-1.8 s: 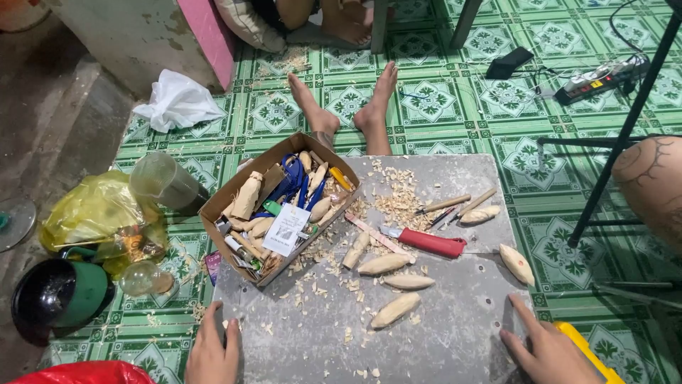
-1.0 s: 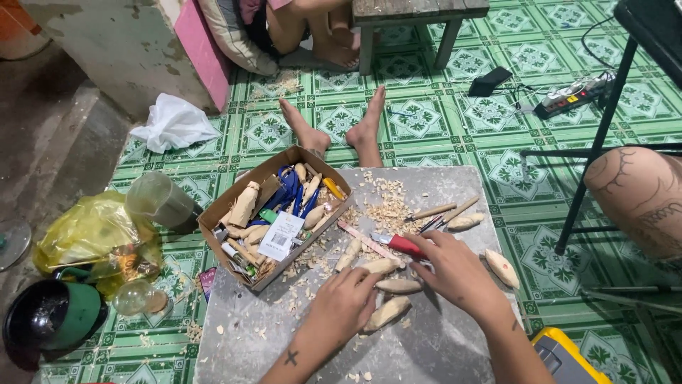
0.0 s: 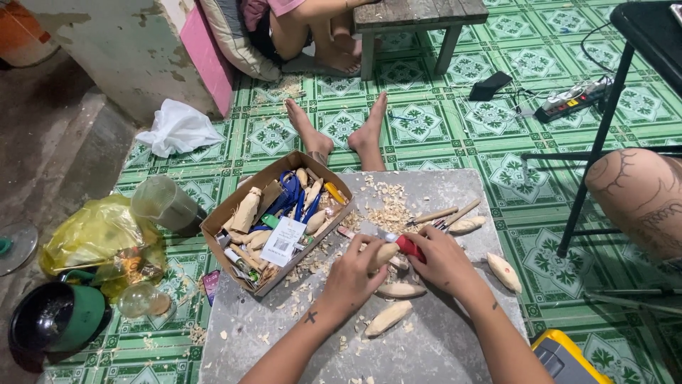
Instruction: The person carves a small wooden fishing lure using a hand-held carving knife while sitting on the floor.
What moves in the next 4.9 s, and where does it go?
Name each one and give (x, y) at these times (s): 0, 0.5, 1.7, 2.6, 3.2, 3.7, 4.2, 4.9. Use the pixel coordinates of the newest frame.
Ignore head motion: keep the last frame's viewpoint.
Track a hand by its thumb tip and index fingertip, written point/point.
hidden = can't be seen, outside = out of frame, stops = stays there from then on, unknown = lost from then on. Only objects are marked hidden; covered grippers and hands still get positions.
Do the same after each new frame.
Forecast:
red-handled utility knife: (409, 246) (409, 244) (403, 270) (402, 271) (399, 266) (395, 262) (400, 257) (401, 266)
wooden fishing lure blank: (382, 256) (363, 254) (369, 264) (367, 264) (364, 260) (359, 255) (355, 253) (363, 257)
left hand: (387, 267)/(386, 243) (380, 260)/(362, 241) (403, 282)/(381, 274) (399, 283)/(381, 270) (398, 280)/(376, 271) (391, 272)/(373, 266) (390, 263)/(364, 263) (392, 273)/(377, 261)
right hand: (408, 259)/(405, 241) (404, 256)/(401, 227) (396, 279)/(386, 259) (396, 281)/(385, 261) (395, 277)/(390, 259) (393, 272)/(389, 253) (392, 268)/(393, 248) (392, 275)/(387, 256)

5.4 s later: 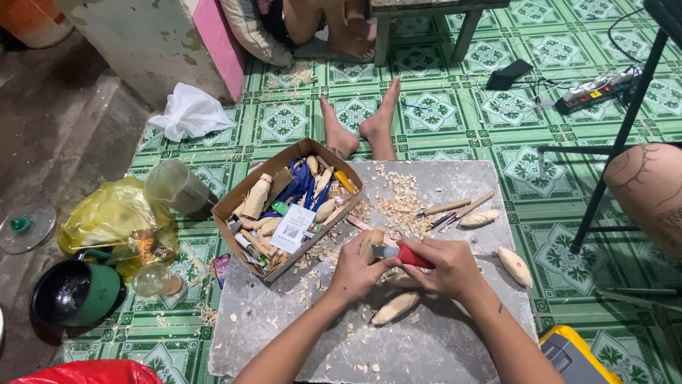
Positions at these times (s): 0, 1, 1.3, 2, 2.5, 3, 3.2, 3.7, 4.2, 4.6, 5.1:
red-handled utility knife: (410, 256) (409, 245) (413, 241) (425, 228) (426, 224) (425, 226) (425, 231) (421, 238) (421, 236) (415, 240) (409, 249)
wooden fishing lure blank: (371, 247) (360, 239) (362, 239) (363, 239) (364, 240) (365, 242) (366, 244) (367, 243) (364, 237) (368, 240) (371, 242)
left hand: (408, 261)/(387, 254) (395, 244)/(370, 246) (391, 239)/(374, 241) (382, 237)/(376, 242) (379, 237)/(375, 242) (381, 240)/(377, 243) (384, 240)/(377, 246) (389, 244)/(363, 224) (383, 238)/(361, 214) (392, 239)/(382, 236) (397, 254)/(384, 235)
right hand: (401, 265)/(399, 246) (399, 254)/(401, 234) (406, 252)/(406, 230) (415, 236)/(414, 213) (422, 236)/(421, 200) (419, 241)/(418, 202) (412, 244)/(411, 215) (415, 249)/(405, 222) (412, 243)/(408, 216) (405, 249)/(402, 223) (400, 259)/(397, 238)

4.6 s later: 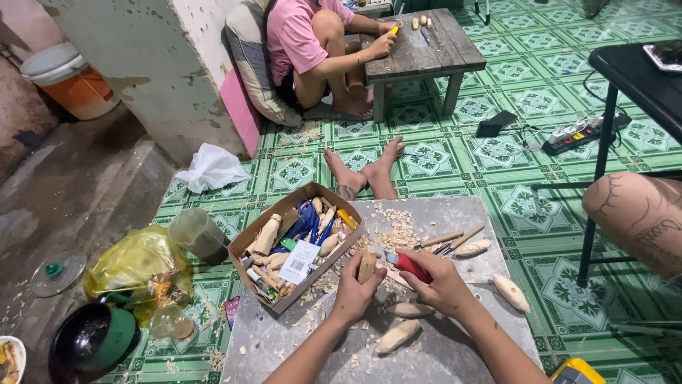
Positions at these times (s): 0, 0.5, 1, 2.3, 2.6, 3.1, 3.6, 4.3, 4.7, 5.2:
red-handled utility knife: (410, 267) (406, 276) (404, 279) (406, 279) (404, 277) (406, 273) (408, 282) (405, 277) (407, 274) (408, 270)
left hand: (388, 266)/(380, 265) (393, 279)/(382, 264) (405, 291)/(389, 271) (407, 291)/(384, 281) (402, 286)/(380, 279) (402, 280)/(380, 278) (404, 292)/(380, 281) (399, 284)/(374, 280) (397, 277)/(371, 279) (391, 275)/(375, 278)
right hand: (402, 275)/(398, 252) (398, 286)/(394, 266) (397, 289)/(392, 269) (401, 287)/(397, 270) (401, 285)/(398, 267) (403, 283)/(398, 263) (402, 290)/(396, 271) (403, 286)/(400, 267) (403, 283)/(399, 262) (401, 279)/(398, 259)

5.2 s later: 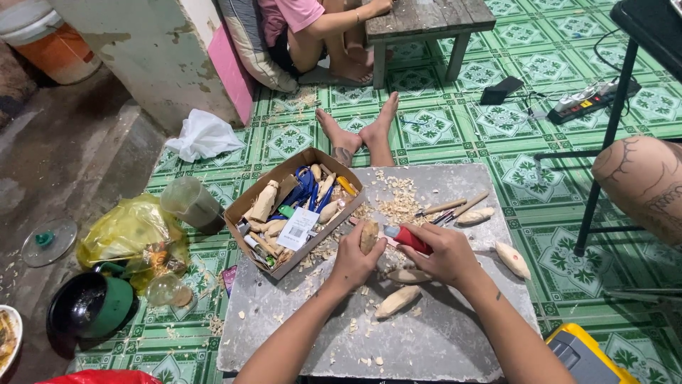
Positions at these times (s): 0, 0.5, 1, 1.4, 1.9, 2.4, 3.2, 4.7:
left hand: (392, 244)/(375, 247) (386, 238)/(375, 246) (379, 234)/(375, 249) (387, 245)/(377, 249) (378, 237)/(376, 234) (390, 259)/(385, 243) (403, 260)/(385, 244) (403, 255)/(381, 250)
right hand: (402, 248)/(400, 227) (400, 250)/(398, 230) (401, 251)/(398, 233) (400, 253)/(396, 234) (400, 253)/(397, 234) (395, 259)/(392, 241) (400, 259)/(393, 240) (401, 257)/(397, 237)

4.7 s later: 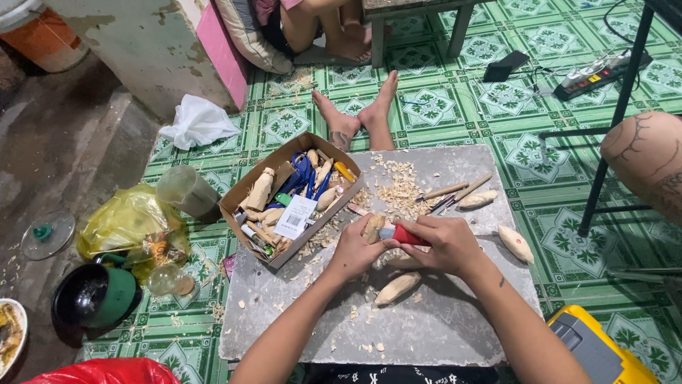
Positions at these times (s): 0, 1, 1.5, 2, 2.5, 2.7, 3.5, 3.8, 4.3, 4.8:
left hand: (403, 243)/(381, 238) (400, 231)/(375, 235) (392, 229)/(380, 233) (378, 219)/(378, 231) (372, 217)/(377, 230) (381, 224)/(379, 231) (388, 246)/(386, 228) (397, 244)/(385, 232) (400, 234)/(381, 238) (399, 241)/(387, 232)

